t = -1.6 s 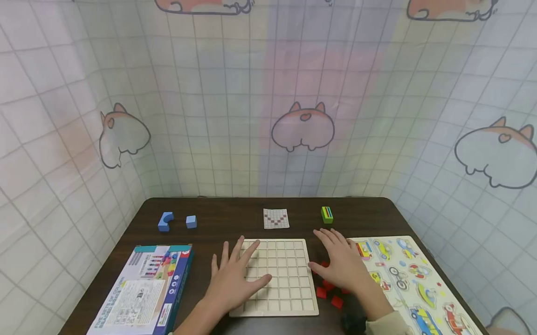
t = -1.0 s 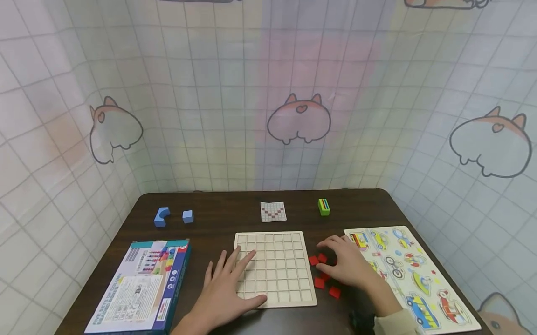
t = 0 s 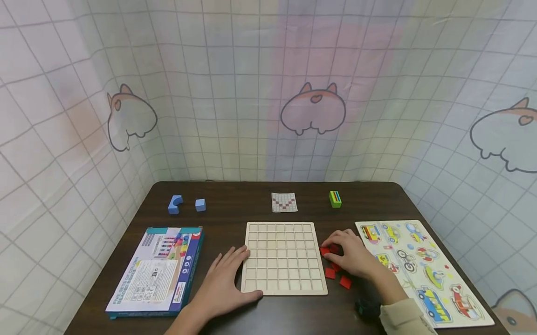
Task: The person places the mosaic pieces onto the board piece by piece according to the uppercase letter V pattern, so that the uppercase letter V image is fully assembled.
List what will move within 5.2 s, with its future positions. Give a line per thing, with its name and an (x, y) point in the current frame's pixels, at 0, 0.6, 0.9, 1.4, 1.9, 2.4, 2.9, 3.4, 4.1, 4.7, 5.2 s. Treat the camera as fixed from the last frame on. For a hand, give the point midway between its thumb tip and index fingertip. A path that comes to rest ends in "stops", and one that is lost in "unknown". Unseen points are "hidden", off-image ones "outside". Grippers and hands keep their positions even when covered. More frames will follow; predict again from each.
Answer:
red square mosaic tile: (325, 250) (323, 246) (316, 251) (302, 258) (290, 270) (285, 272) stops
right hand: (320, 248) (318, 244) (310, 249) (298, 256) (287, 267) (282, 269) (280, 271) (283, 269) (294, 261) (322, 241) (326, 246)

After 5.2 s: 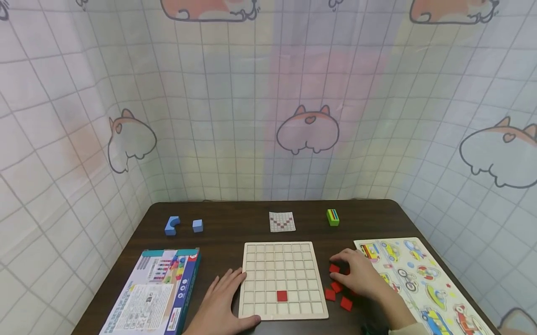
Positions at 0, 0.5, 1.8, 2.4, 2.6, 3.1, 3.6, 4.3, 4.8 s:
red square mosaic tile: (334, 269) (334, 269) (301, 277) (286, 281) (282, 282) (273, 283) stops
right hand: (326, 264) (327, 265) (296, 274) (283, 278) (279, 278) (270, 281) (268, 281) (268, 281) (281, 279)

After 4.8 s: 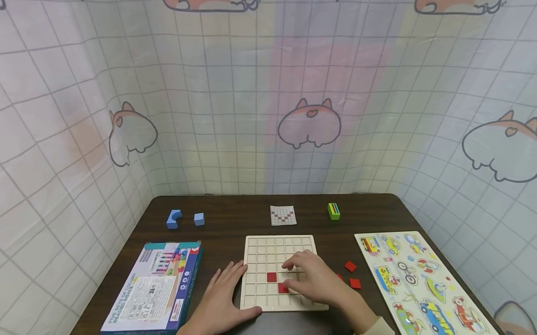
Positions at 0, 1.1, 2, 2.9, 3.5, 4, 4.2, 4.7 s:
red square mosaic tile: hidden (331, 287) (330, 287) (322, 276) (295, 271) (282, 271) (278, 271) (265, 267)
right hand: (282, 272) (326, 280) (325, 283) (317, 272) (293, 269) (280, 268) (275, 268) (262, 265)

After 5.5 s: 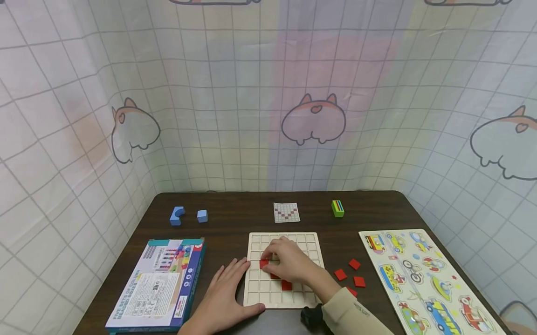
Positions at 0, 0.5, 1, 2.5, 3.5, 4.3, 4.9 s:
red square mosaic tile: (341, 274) (341, 274) (341, 274) (341, 274) (340, 272) (310, 271) (286, 265)
right hand: (263, 260) (264, 262) (279, 268) (330, 272) (332, 268) (304, 268) (283, 262)

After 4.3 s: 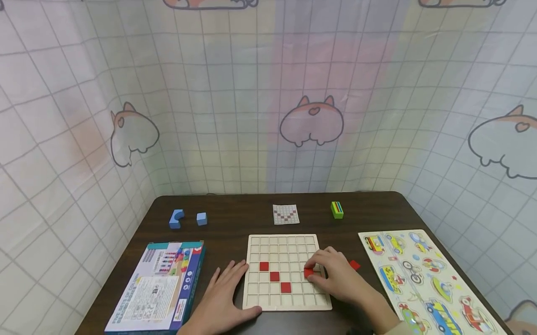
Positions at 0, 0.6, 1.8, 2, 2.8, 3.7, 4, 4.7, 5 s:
red square mosaic tile: (309, 273) (285, 267) (257, 254) stops
right hand: (304, 269) (283, 264) (254, 252) (253, 252) (254, 253) (286, 269) (297, 271) (325, 283) (337, 291)

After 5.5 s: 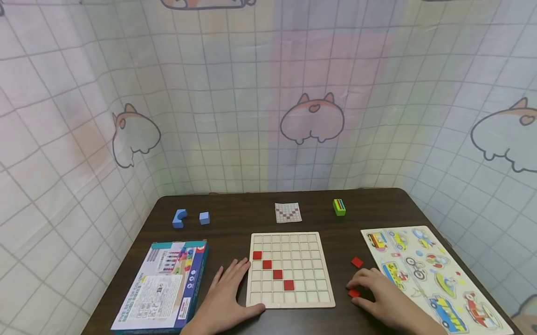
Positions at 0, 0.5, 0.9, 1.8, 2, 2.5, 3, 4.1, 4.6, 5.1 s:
red square mosaic tile: (354, 293) (356, 293) (349, 289) (313, 273) (306, 274) (298, 274) stops
right hand: (343, 289) (345, 290) (339, 284) (308, 272) (301, 271) (293, 272) (294, 270) (317, 269) (337, 273) (353, 277)

